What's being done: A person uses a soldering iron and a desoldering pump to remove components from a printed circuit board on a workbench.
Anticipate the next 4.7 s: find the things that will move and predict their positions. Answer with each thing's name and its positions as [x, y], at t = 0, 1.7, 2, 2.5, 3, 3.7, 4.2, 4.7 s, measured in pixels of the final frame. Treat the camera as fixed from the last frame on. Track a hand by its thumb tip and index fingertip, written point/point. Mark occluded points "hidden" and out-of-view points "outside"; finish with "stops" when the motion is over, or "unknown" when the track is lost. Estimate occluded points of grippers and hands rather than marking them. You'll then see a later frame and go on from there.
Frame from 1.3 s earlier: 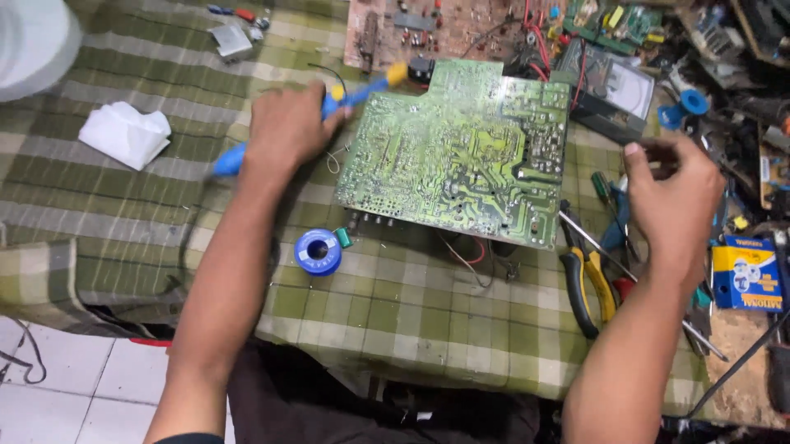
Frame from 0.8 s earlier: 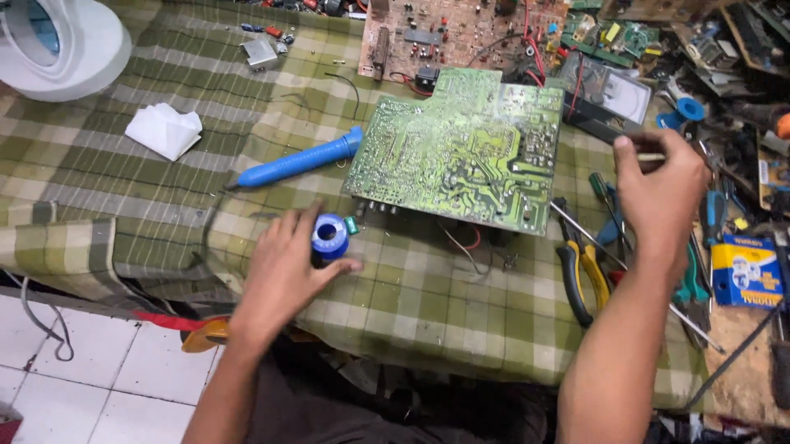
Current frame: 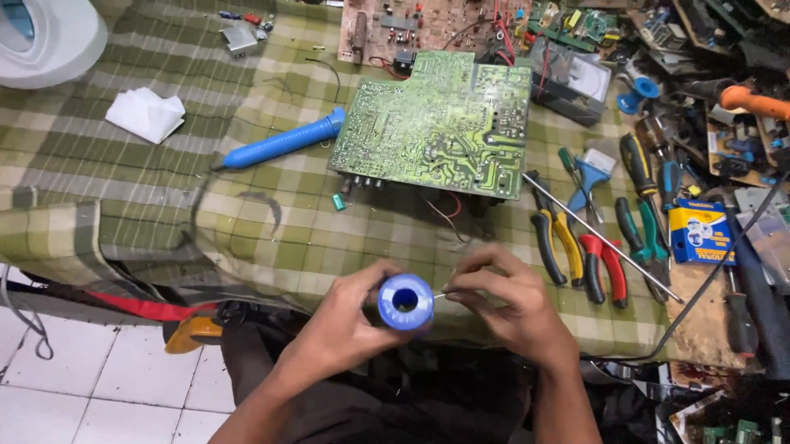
blue solder wire spool: [405, 302] [413, 142] [420, 147] [421, 145] [422, 146] [423, 146] [425, 146] [422, 153]
orange-handled soldering iron: [744, 100] hidden [496, 223] [467, 217] [465, 218] [457, 215] [454, 215] [465, 222]
left hand: [429, 330]/[417, 287] [406, 135]/[392, 118] [405, 141]/[400, 125] [397, 141]/[395, 125] [399, 145]/[396, 125] [396, 143]/[396, 124] [399, 146]/[397, 127] [392, 159]/[399, 137]
right hand: [452, 295]/[448, 286] [625, 240]/[619, 228] [509, 239]/[524, 246] [473, 230]/[486, 239] [471, 230]/[484, 240] [463, 227]/[477, 236] [458, 227]/[472, 238] [474, 233]/[484, 244]

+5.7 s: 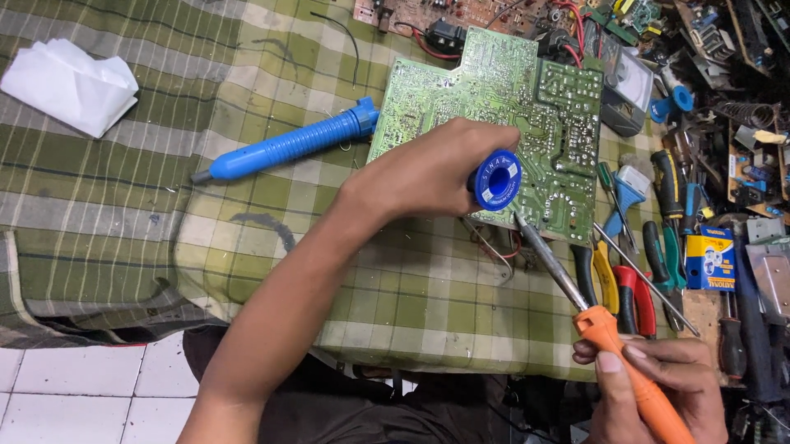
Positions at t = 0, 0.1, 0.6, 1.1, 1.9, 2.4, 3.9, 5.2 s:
blue desoldering pump: [291, 144] [291, 144] [291, 144] [291, 144] [291, 144] [291, 144] [384, 86] [524, 110]
blue solder wire spool: [496, 181] [497, 182] [497, 182] [499, 184] [338, 53] [295, 91] hidden [277, 102]
orange-handled soldering iron: [595, 324] [595, 325] [597, 326] [595, 326] [593, 343] [625, 366] [636, 366] [601, 338]
left hand: [483, 203]/[501, 181] [483, 202]/[501, 180] [477, 201]/[496, 185] [481, 199]/[495, 178] [368, 76]/[337, 27] [321, 127]/[265, 43] unknown
right hand: [610, 345]/[632, 364] [610, 345]/[632, 363] [614, 346]/[636, 362] [608, 346]/[628, 363] [601, 364]/[620, 380] [630, 379]/[651, 392] [640, 380]/[656, 396] [610, 359]/[621, 377]

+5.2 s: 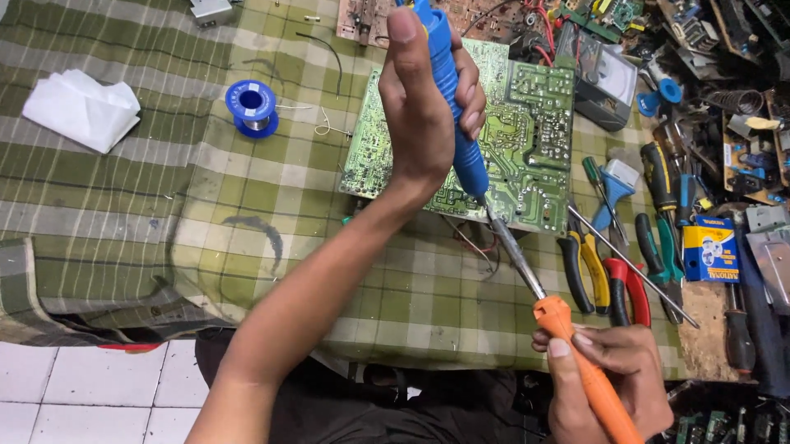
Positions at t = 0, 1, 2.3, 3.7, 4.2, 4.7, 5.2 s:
blue desoldering pump: [449, 99] [455, 110] [462, 389] [487, 442] [582, 141] [461, 79] [429, 76]
orange-handled soldering iron: [553, 316] [556, 318] [736, 429] outside [705, 401] [614, 350] [545, 288]
left hand: [398, 29]/[462, 51] [409, 46]/[457, 76] [484, 386]/[477, 388] [526, 432]/outside [673, 194]/[608, 152] [437, 39]/[476, 67] [400, 34]/[443, 60]
right hand: [560, 335]/[572, 352] [565, 336]/[577, 354] outside outside/[720, 438] outside/[663, 431] [643, 391]/[620, 377] [573, 313]/[577, 318]

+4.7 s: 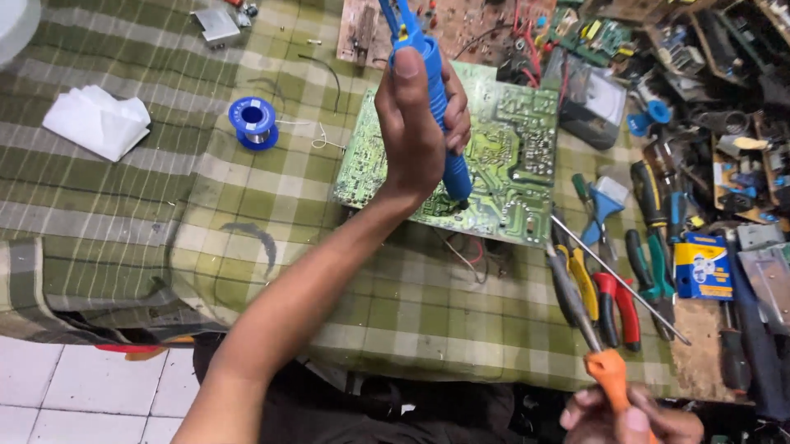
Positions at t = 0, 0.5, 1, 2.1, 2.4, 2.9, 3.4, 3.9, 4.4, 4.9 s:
blue desoldering pump: [436, 96] [406, 93] [396, 98] [378, 102] [382, 101] [386, 99] [381, 92] [453, 330] outside outside
orange-handled soldering iron: [605, 366] [527, 298] [511, 291] [508, 291] [507, 289] [507, 296] [633, 366] [786, 424] [673, 431] outside
left hand: [407, 60]/[450, 86] [377, 56]/[421, 80] [368, 54]/[412, 81] [330, 62]/[386, 83] [336, 65]/[390, 83] [344, 57]/[395, 84] [346, 48]/[398, 69] [456, 325]/[432, 316] [442, 429]/outside outside
right hand: [634, 409]/[612, 394] [552, 322]/[558, 327] [528, 311]/[536, 325] [527, 312]/[538, 334] [526, 309]/[538, 332] [526, 315]/[539, 341] [663, 414]/[669, 400] outside outside outside

